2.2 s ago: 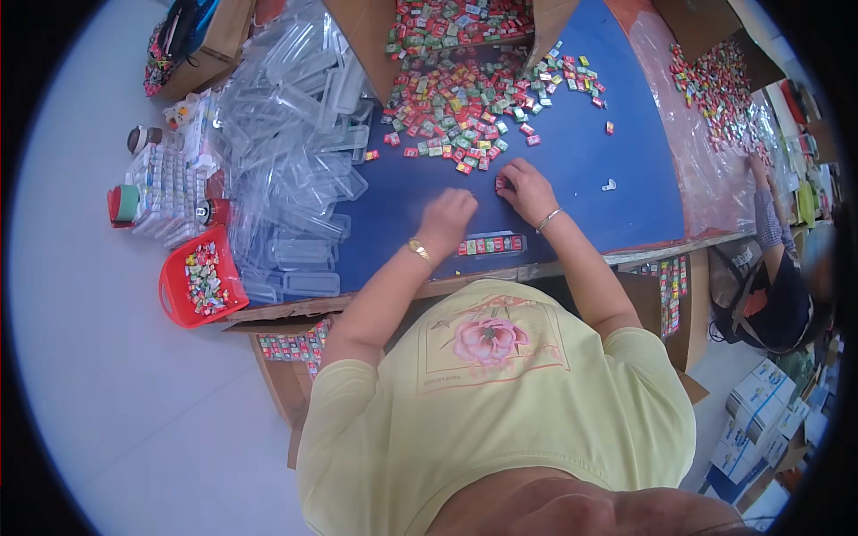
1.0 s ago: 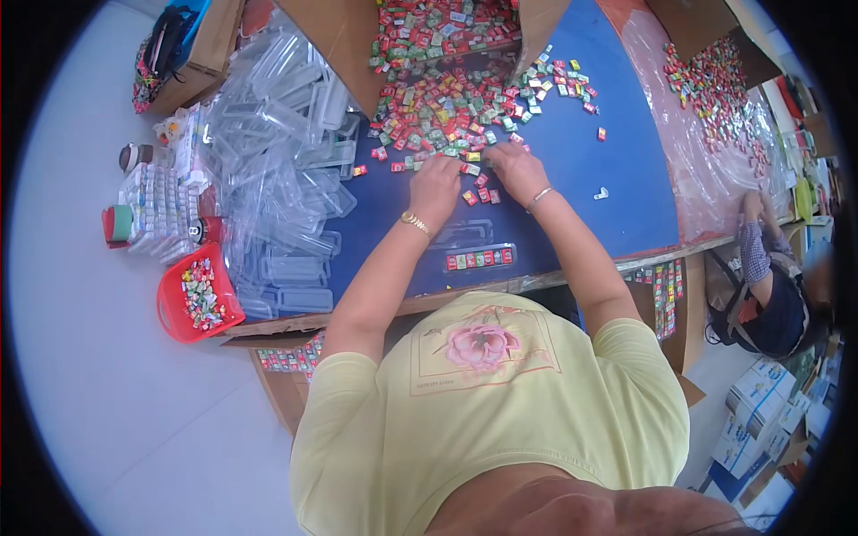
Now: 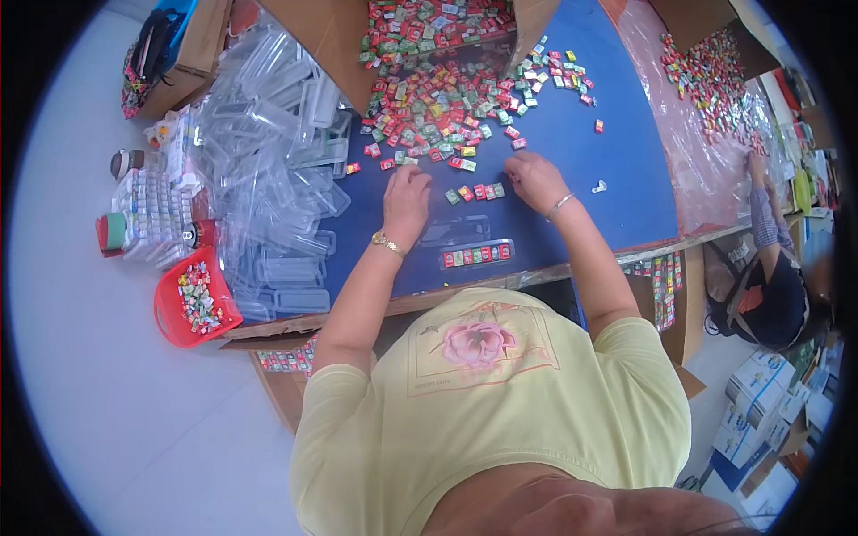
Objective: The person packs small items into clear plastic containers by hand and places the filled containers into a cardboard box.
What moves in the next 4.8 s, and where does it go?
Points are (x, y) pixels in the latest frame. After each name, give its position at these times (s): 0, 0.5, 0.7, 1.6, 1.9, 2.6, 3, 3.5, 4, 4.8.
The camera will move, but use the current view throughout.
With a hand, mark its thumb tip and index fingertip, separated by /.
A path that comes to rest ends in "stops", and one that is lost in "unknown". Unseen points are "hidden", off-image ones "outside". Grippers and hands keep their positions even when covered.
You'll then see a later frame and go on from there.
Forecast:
clear plastic tray: (456, 228) (456, 228) (456, 228) (456, 228) (453, 232) (449, 237) (449, 237) (446, 233) (445, 215) (472, 257)
row of small colorful packets: (475, 193) (473, 192) (473, 196) (465, 199) (466, 199) (469, 199) (460, 203) (449, 231) (448, 214) (472, 257)
left hand: (425, 189)/(427, 176) (459, 208)/(457, 180) (460, 209)/(465, 188) (429, 223)/(428, 203) (434, 223)/(432, 206) (431, 212)/(431, 196) (446, 213)/(451, 197) (427, 252)/(427, 237) (432, 238)/(432, 227) (448, 274)/(447, 250)
right hand: (512, 182)/(509, 171) (497, 205)/(483, 179) (492, 202)/(483, 184) (491, 210)/(488, 186) (495, 212)/(487, 188) (498, 211)/(495, 189) (480, 211)/(469, 197) (475, 225)/(471, 218) (469, 215)/(468, 208) (503, 263)/(498, 250)

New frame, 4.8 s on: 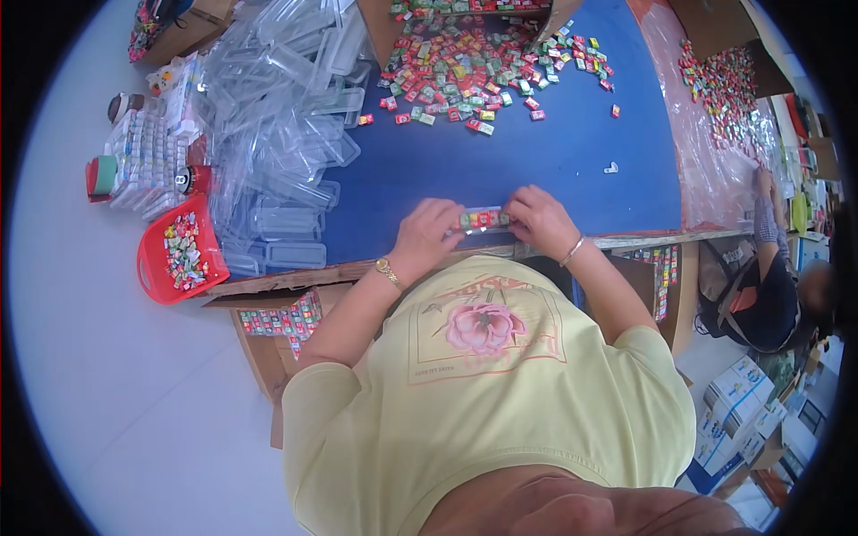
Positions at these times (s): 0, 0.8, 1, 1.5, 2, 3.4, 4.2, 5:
clear plastic tray: hidden (435, 164) (443, 189) (468, 197) stops
left hand: (457, 235)/(459, 209) (411, 204)/(419, 196) (420, 216)/(428, 208) (473, 136)/(477, 122) (452, 126)/(455, 112) (444, 148)/(446, 130) (433, 148)/(439, 128) (460, 158)/(464, 134)
right hand: (514, 228)/(511, 214) (487, 163)/(486, 151) (469, 190)/(456, 169) (490, 134)/(490, 124) (489, 121)/(487, 113) (497, 148)/(495, 134) (506, 144)/(505, 127) (489, 156)/(482, 133)

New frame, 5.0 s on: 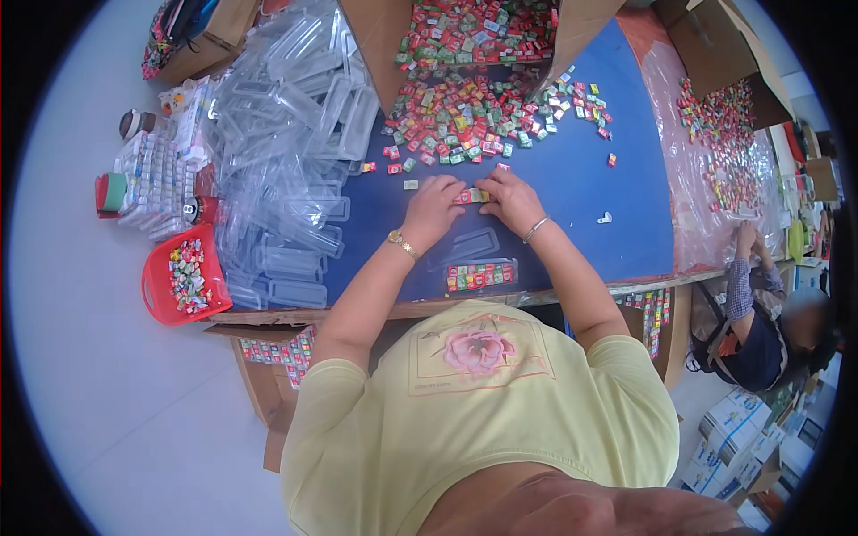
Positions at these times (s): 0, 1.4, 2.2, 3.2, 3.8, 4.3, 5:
clear plastic tray: (464, 248) (458, 252) (450, 220) (481, 276) stops
clear plastic tray: hidden hidden (314, 214) (315, 190) (441, 233) stops
row of small colorful packets: (471, 196) (459, 251) (447, 220) (481, 279) stops
left hand: (457, 210)/(462, 187) (443, 261)/(443, 244) (339, 227)/(337, 214) (327, 195)/(331, 186) (409, 176)/(409, 163) (454, 206)/(446, 191) (462, 212)/(464, 191)
right hand: (486, 209)/(480, 185) (485, 248)/(480, 239) (470, 234)/(460, 218) (499, 200)/(495, 185) (488, 196)/(487, 180) (493, 202)/(494, 185) (500, 188)/(493, 175)

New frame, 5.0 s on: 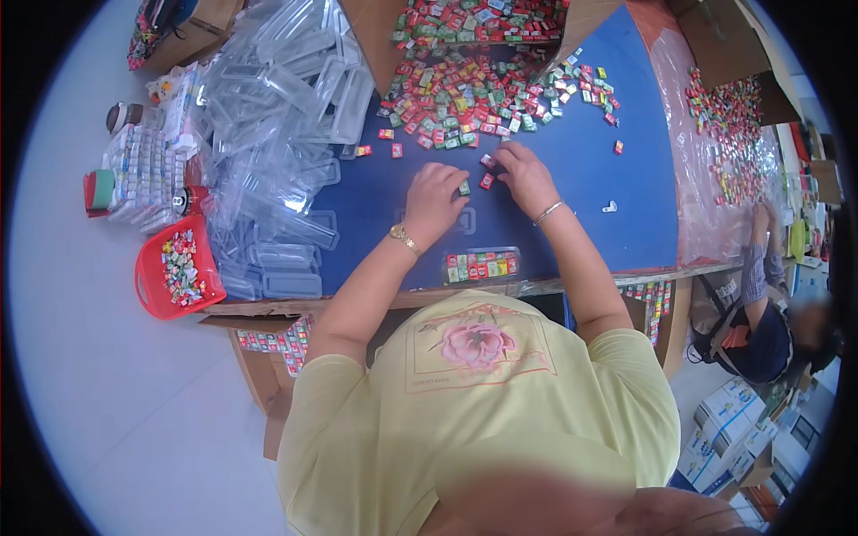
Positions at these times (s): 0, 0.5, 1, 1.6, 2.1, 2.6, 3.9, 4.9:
clear plastic tray: (437, 221) (437, 221) (437, 221) (437, 221) (437, 221) (430, 221) (475, 267) (482, 262)
clear plastic tray: hidden hidden hidden hidden hidden hidden (334, 204) (451, 202)
row of small colorful packets: (476, 184) (475, 185) (478, 183) (476, 184) (477, 183) (438, 220) (473, 264) (482, 262)
left hand: (462, 198)/(464, 176) (452, 195)/(454, 174) (422, 184)/(425, 165) (455, 202)/(458, 176) (461, 197)/(468, 180) (410, 232)/(416, 218) (349, 221)/(350, 212) (455, 191)/(450, 177)
right hand: (502, 173)/(495, 159) (499, 183)/(496, 169) (509, 184)/(505, 169) (517, 161)/(511, 152) (495, 193)/(487, 176) (464, 231)/(458, 217) (494, 282)/(488, 272) (478, 159)/(481, 149)

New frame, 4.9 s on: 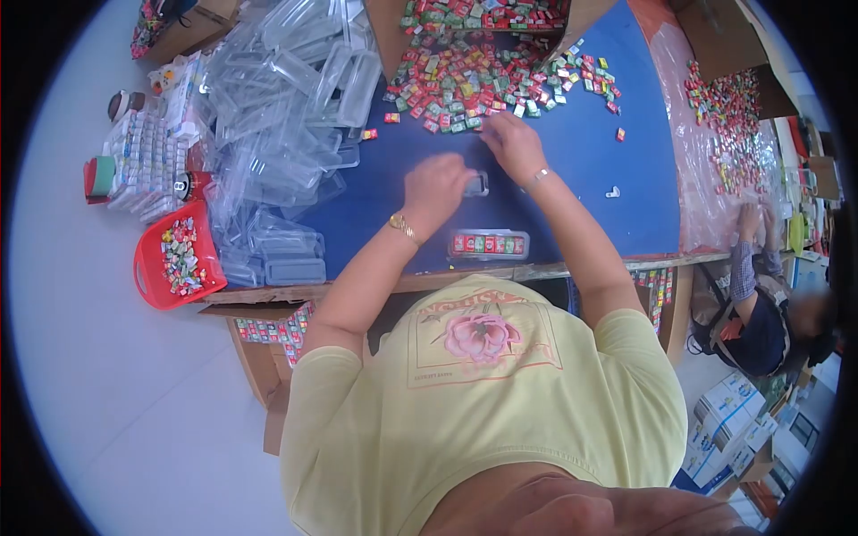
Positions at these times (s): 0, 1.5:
left hand: (461, 174)/(456, 159) (433, 162)/(434, 145)
right hand: (484, 142)/(487, 133) (464, 141)/(461, 129)

